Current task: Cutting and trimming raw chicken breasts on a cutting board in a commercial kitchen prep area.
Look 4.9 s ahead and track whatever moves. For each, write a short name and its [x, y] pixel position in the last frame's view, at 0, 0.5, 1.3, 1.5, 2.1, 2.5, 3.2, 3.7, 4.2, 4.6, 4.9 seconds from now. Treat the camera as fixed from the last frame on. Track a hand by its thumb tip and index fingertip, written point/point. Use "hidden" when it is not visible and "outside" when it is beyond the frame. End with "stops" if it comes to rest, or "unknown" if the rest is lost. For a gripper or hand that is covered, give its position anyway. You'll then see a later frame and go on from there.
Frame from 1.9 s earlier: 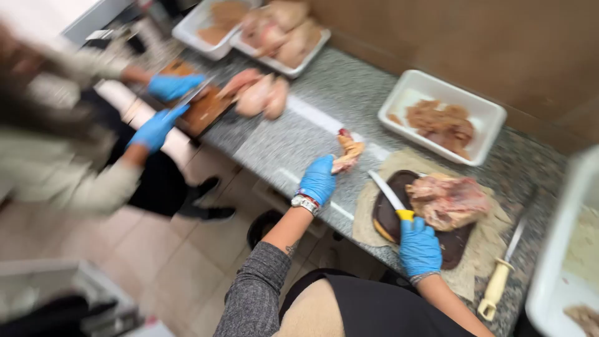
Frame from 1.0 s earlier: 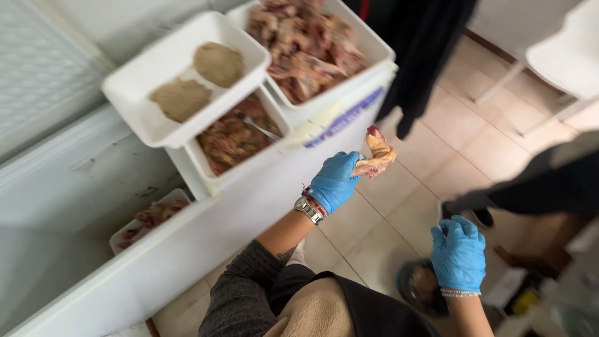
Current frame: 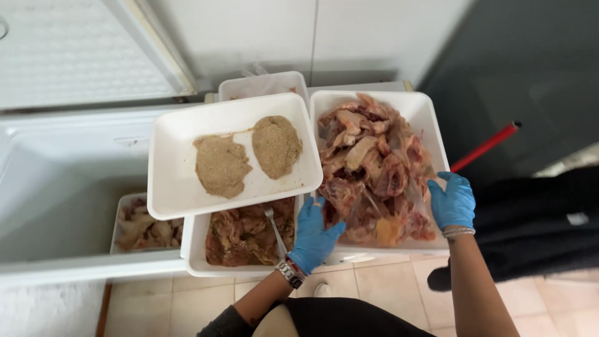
large white tray of chicken bones: [377, 170] [376, 167] [415, 253] [418, 300] outside outside outside outside outside [113, 279] [125, 245]
left hand: [341, 224]/[325, 196] [330, 182]/[316, 180] [341, 260]/[343, 250] [325, 295]/[328, 288] outside outside outside outside [12, 304]/[5, 307] [17, 228]/[16, 230] [47, 187]/[50, 188]
right hand: [431, 181]/[441, 174] [445, 174]/[442, 150] [498, 291]/[499, 286] outside outside outside outside unknown

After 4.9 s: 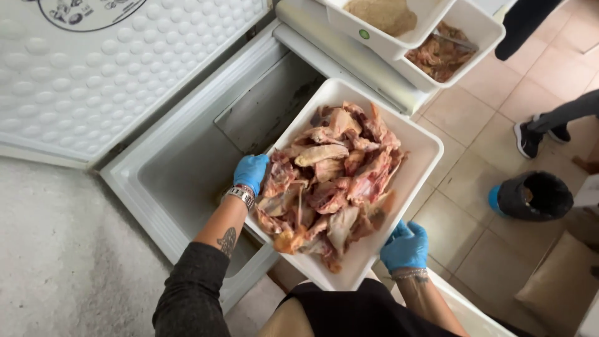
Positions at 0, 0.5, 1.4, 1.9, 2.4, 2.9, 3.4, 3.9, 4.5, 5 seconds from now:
large white tray of chicken bones: [339, 183] [341, 187] [321, 194] [254, 184] [292, 180] [315, 169] [318, 134] [319, 134] [325, 129] [325, 129]
left hand: [264, 164]/[263, 167] [276, 148]/[268, 164] [234, 218]/[239, 216] [188, 211]/[187, 209] [212, 204]/[215, 202] [245, 157]/[247, 161] [246, 134]/[246, 135] [247, 130]/[247, 131] [291, 137]/[291, 141] [268, 173]/[270, 173]
right hand: [414, 225]/[398, 221] [397, 111]/[407, 101] [368, 110]/[364, 111] [289, 97]/[288, 98] [293, 91]/[294, 100] [305, 88]/[306, 98] [309, 73]/[315, 78] [323, 53]/[331, 51] [274, 76]/[284, 83] [238, 146]/[251, 148]

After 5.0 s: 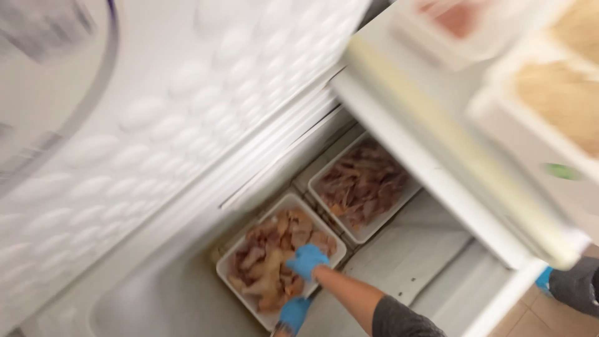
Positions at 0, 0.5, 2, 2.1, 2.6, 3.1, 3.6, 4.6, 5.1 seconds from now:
left hand: [318, 288]/[317, 282] [372, 256]/[374, 253] outside outside unknown
right hand: [289, 261]/[307, 267] [436, 287]/[432, 278] outside outside outside outside unknown

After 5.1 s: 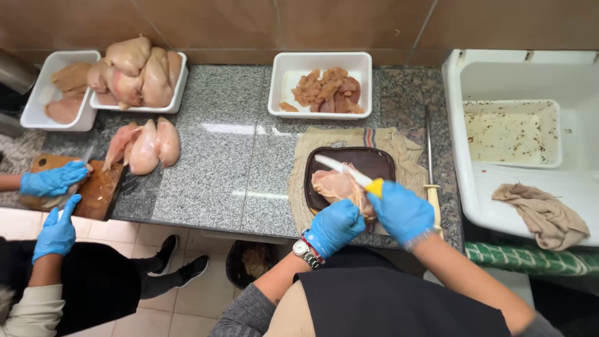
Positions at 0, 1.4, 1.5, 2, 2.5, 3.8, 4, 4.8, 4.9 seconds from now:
yellow-handled knife: [365, 182] [414, 199] [409, 202] [397, 206] [390, 214] [378, 177] [367, 181] [367, 190] [382, 189]
whole bone-in chicken breast: [342, 190] [318, 171] [321, 175] [351, 199] [346, 203] [345, 189] [347, 187] [347, 204] [342, 196]
left hand: [359, 217]/[352, 221] [333, 202]/[343, 170] [337, 205]/[339, 180] [364, 202]/[356, 194] [363, 182]/[361, 185] [353, 219]/[338, 205] [342, 205]/[339, 202] [351, 182]/[347, 183] [334, 167]/[332, 166]
right hand: [370, 193]/[383, 188] [411, 221]/[433, 210] [406, 219]/[427, 208] [395, 214]/[404, 209] [388, 218]/[393, 211] [374, 197]/[381, 192] [359, 208]/[369, 195] [355, 214]/[371, 191] [365, 211]/[378, 193]

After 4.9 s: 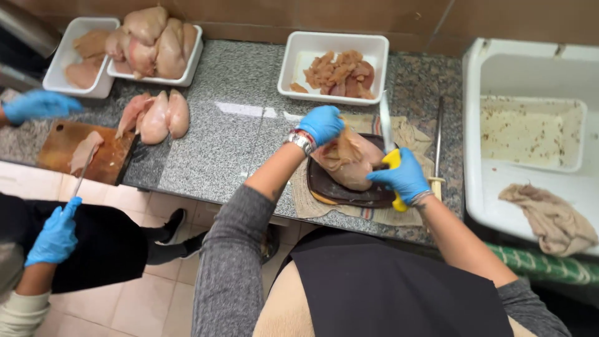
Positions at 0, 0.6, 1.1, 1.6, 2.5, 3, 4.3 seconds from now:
yellow-handled knife: [390, 153] [401, 175] [391, 162] [380, 136] [379, 142] [375, 167] [341, 135]
whole bone-in chicken breast: [348, 159] [353, 173] [351, 173] [348, 158] [350, 165] [351, 152] [325, 126]
left hand: [343, 127]/[341, 127] [344, 163]/[347, 159] [345, 174]/[344, 162] [351, 173]/[342, 171] [357, 140]/[351, 138] [357, 116]/[352, 125] [307, 129]/[311, 126]
right hand: [370, 174]/[385, 158] [375, 192]/[393, 181] [375, 175]/[390, 170] [358, 152]/[375, 145] [371, 158]/[380, 162] [377, 172]/[388, 185] [325, 147]/[343, 138]

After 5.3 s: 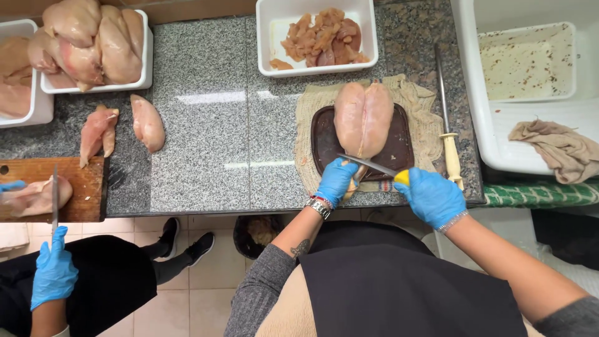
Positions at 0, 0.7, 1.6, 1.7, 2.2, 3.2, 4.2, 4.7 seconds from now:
yellow-handled knife: [391, 173] [410, 166] [389, 163] [388, 160] [366, 164] [427, 139] [440, 85] [413, 104]
whole bone-in chicken breast: [363, 119] [389, 126] [359, 131] [359, 131] [359, 131] [389, 135] [382, 126] [371, 101]
strip of chicken skin: [355, 180] [361, 172] [299, 201] [278, 206] [246, 223] hidden hidden hidden
left hand: [355, 166]/[356, 167] [365, 171]/[361, 171] [295, 200]/[291, 205] [279, 209]/[277, 210] [243, 200]/[247, 201] [380, 124]/[380, 120] [363, 85]/[361, 84] [353, 90]/[362, 74]
right hand: [394, 184]/[414, 178] [408, 172]/[424, 168] [393, 168]/[409, 165] [390, 169]/[408, 163] [370, 176]/[391, 165] [407, 159]/[417, 152] [447, 109]/[457, 87] [421, 130]/[420, 100]

